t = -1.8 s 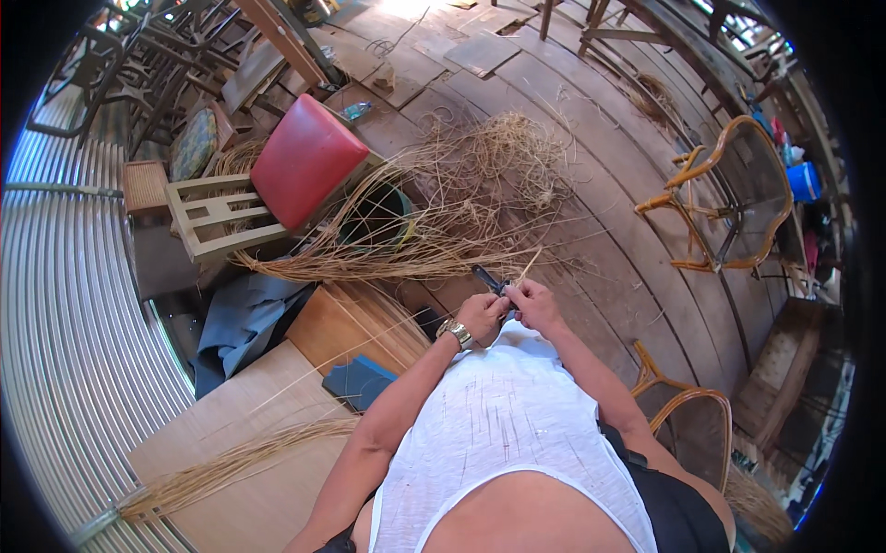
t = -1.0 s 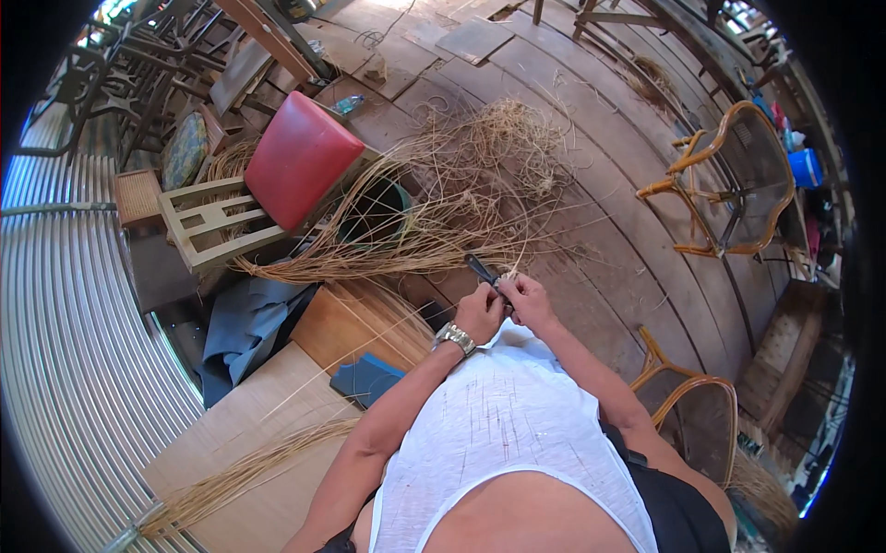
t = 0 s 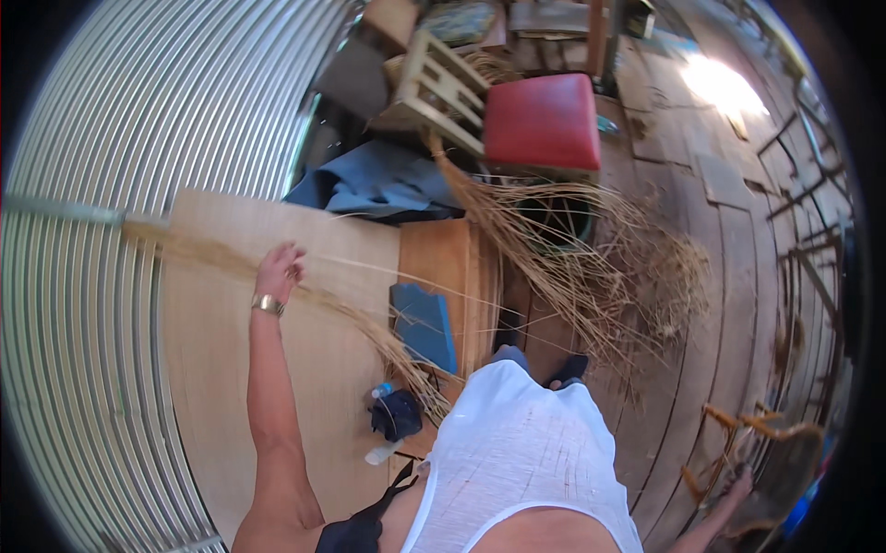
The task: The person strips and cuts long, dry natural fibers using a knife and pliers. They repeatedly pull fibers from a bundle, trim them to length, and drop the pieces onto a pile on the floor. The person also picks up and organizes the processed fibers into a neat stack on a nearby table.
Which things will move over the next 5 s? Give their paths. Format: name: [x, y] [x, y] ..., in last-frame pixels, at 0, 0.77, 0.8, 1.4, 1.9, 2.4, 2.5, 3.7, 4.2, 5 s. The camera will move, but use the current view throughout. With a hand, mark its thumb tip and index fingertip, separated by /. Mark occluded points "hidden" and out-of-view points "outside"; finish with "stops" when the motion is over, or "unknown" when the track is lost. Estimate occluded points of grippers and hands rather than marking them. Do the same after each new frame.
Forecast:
black knife: [738, 467] [615, 291] [620, 297] [674, 407] [642, 433] [648, 429] [644, 430] hidden hidden hidden
single long rattan strand: [415, 355] [533, 310] [533, 309] [415, 220] [464, 183] [436, 195] [363, 206] [204, 279] [211, 274] hidden
slim bundle of trimmed rattan strands: [316, 297] [316, 297] [316, 297] [316, 297] [316, 297] [316, 297] [316, 297] [316, 297] [316, 297] [199, 286]
left hand: [291, 253]/[294, 245] [482, 293]/[479, 288] [467, 286]/[464, 280] [413, 119]/[412, 124] [409, 51]/[407, 52] [394, 74]/[391, 77] [328, 99]/[325, 97] [110, 242]/[110, 239] [133, 241]/[135, 239] [148, 226]/[141, 238]
right hand: [748, 467]/[739, 469] [616, 307]/[618, 313] [630, 310]/[631, 316] [679, 413]/[675, 420] [649, 437]/[642, 446] [654, 436]/[650, 442] [651, 436]/[646, 441] [588, 280]/[594, 291] [589, 276]/[595, 288] [605, 295]/[609, 306]

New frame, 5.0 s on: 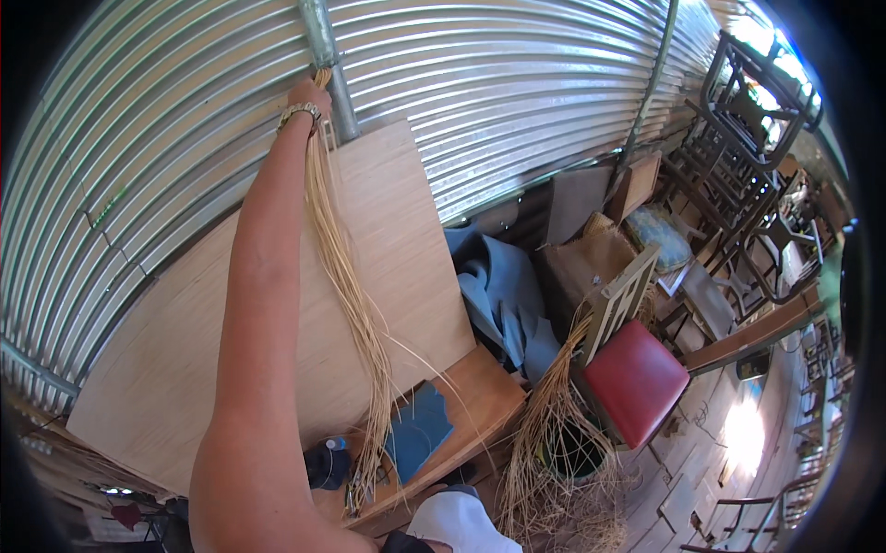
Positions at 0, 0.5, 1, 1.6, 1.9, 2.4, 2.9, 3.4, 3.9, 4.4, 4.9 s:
slim bundle of trimmed rattan strands: [352, 290] [379, 323] [306, 334] [455, 442] stops
left hand: [328, 91]/[306, 89] [374, 287]/[376, 296] [320, 373]/[302, 384] outside outside outside outside outside outside outside outside
right hand: [565, 539]/[559, 546] outside outside outside outside outside outside outside outside outside outside

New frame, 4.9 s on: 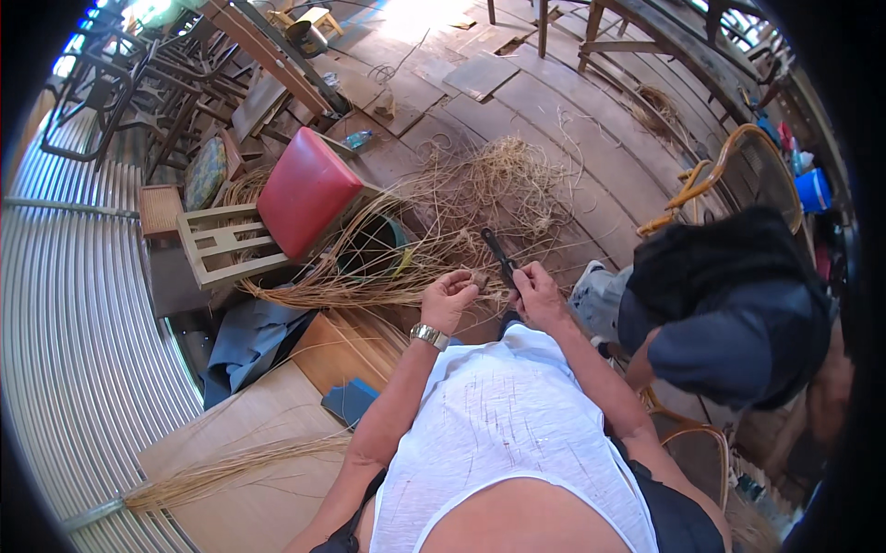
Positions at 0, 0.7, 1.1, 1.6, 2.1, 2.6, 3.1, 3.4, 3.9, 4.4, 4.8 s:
black knife: [501, 259] [531, 248] [522, 254] [503, 274] [457, 266] [476, 287] [479, 282] [480, 291] [488, 288] [476, 282] [456, 315]
left hand: [474, 285]/[470, 273] [485, 318]/[482, 298] [513, 284]/[511, 276] [512, 279]/[508, 275] [465, 270]/[466, 267] [448, 279]/[447, 278] [464, 303]/[468, 297] [467, 310]/[481, 298] [475, 301]/[478, 301] [472, 302]/[472, 297] [449, 316]/[457, 301]
right hand: [514, 274]/[518, 280] [528, 269]/[538, 265] [528, 277]/[532, 275] [525, 273]/[520, 287] [476, 273]/[477, 279] [481, 302]/[478, 308] [481, 300]/[480, 308] [488, 301]/[485, 309] [495, 309]/[485, 318] [477, 306]/[475, 314] [462, 307]/[460, 319]

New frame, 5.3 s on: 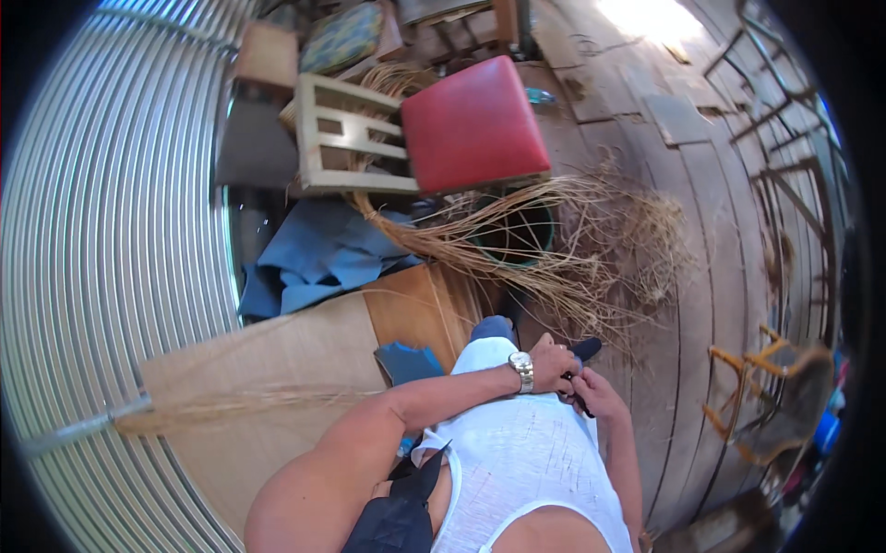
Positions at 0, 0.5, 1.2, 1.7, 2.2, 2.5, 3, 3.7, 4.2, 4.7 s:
black knife: [576, 393] [606, 410] [587, 407] [597, 335] [600, 261] [530, 353] hidden hidden hidden [579, 312]
thick tied bundle of rattan strands: [471, 256] [461, 257] [470, 259] [453, 271] [495, 233] [495, 213] [482, 245] [491, 259] [488, 281] [515, 288]
left hand: [569, 394]/[569, 378] [421, 241]/[395, 253] [406, 223]/[418, 226] [343, 239]/[356, 251] [376, 229]/[400, 212] [425, 209]/[445, 203] [369, 232]/[386, 234] [396, 230]/[419, 231] [342, 259]/[362, 262] [379, 248]/[357, 251]
right hand: [573, 379]/[569, 384] [614, 409]/[615, 420] [596, 404]/[595, 417] [532, 241]/[525, 239] [610, 262]/[617, 262] [538, 349]/[545, 351] [500, 221]/[493, 217] [534, 235]/[532, 242] [574, 271]/[567, 271] [585, 275]/[578, 274]

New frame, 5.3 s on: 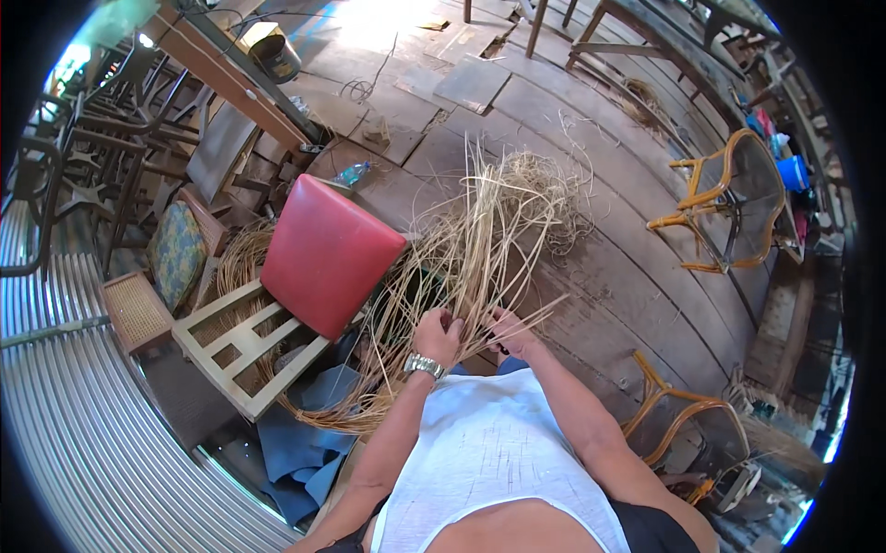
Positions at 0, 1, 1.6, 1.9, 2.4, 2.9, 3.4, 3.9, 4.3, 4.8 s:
black knife: [496, 343] [478, 349] [478, 347] [475, 345] hidden hidden hidden [549, 319] [448, 304] [563, 229]
thick tied bundle of rattan strands: [468, 297] [435, 308] [430, 308] [440, 303] [453, 302] [438, 288] [361, 299] [425, 292] stops
single long rattan strand: hidden hidden hidden hidden hidden hidden [295, 223] [457, 307] [445, 329] [523, 302]
left hand: [459, 320]/[447, 316] [423, 323]/[424, 324] [393, 293]/[382, 282] [435, 253]/[429, 248] [445, 262]/[438, 265] [421, 255]/[423, 259] [289, 226]/[294, 219] [453, 340]/[444, 341] [445, 339]/[439, 338] [451, 316]/[444, 312]
right hand: [479, 312]/[474, 319] [467, 323]/[463, 333] [468, 325]/[466, 333] [467, 328]/[467, 337] [467, 338]/[466, 339] [463, 327]/[460, 333] [406, 275]/[413, 276] [559, 329]/[559, 337] [472, 311]/[475, 309] [577, 235]/[583, 235]

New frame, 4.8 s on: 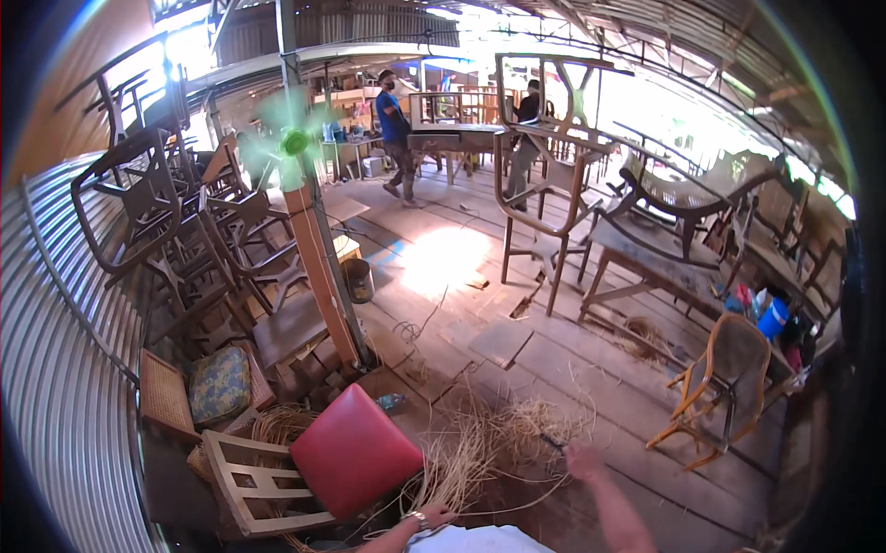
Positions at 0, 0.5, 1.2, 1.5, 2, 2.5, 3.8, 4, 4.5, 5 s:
black knife: [555, 445] [467, 489] [568, 464] [498, 514] [462, 507] [455, 491] [472, 459] [498, 427] [521, 470] [509, 513]
thick tied bundle of rattan strands: [450, 477] [450, 477] [450, 477] [450, 477] [450, 477] [450, 477] [404, 511] [378, 504] [373, 470] [395, 481]
single long rattan strand: [519, 506] [543, 497] [511, 504] [469, 525] [469, 534] [455, 511] [443, 499] [475, 467] [471, 485] [471, 485]
left hand: [455, 517]/[448, 516] [468, 514]/[469, 518] [429, 504]/[423, 509] [438, 523]/[430, 522] [467, 537]/[465, 538] [430, 533]/[424, 533] [340, 539]/[356, 535] [328, 541]/[350, 527] [328, 507]/[347, 499] [323, 529]/[338, 526]
right hand: [566, 448]/[572, 448] [479, 489]/[487, 487] [577, 460]/[582, 461] [502, 508]/[507, 514] [476, 514]/[483, 513] [470, 495]/[478, 496] [495, 460]/[500, 465] [519, 427]/[523, 436] [531, 472]/[532, 482] [522, 517]/[522, 527]

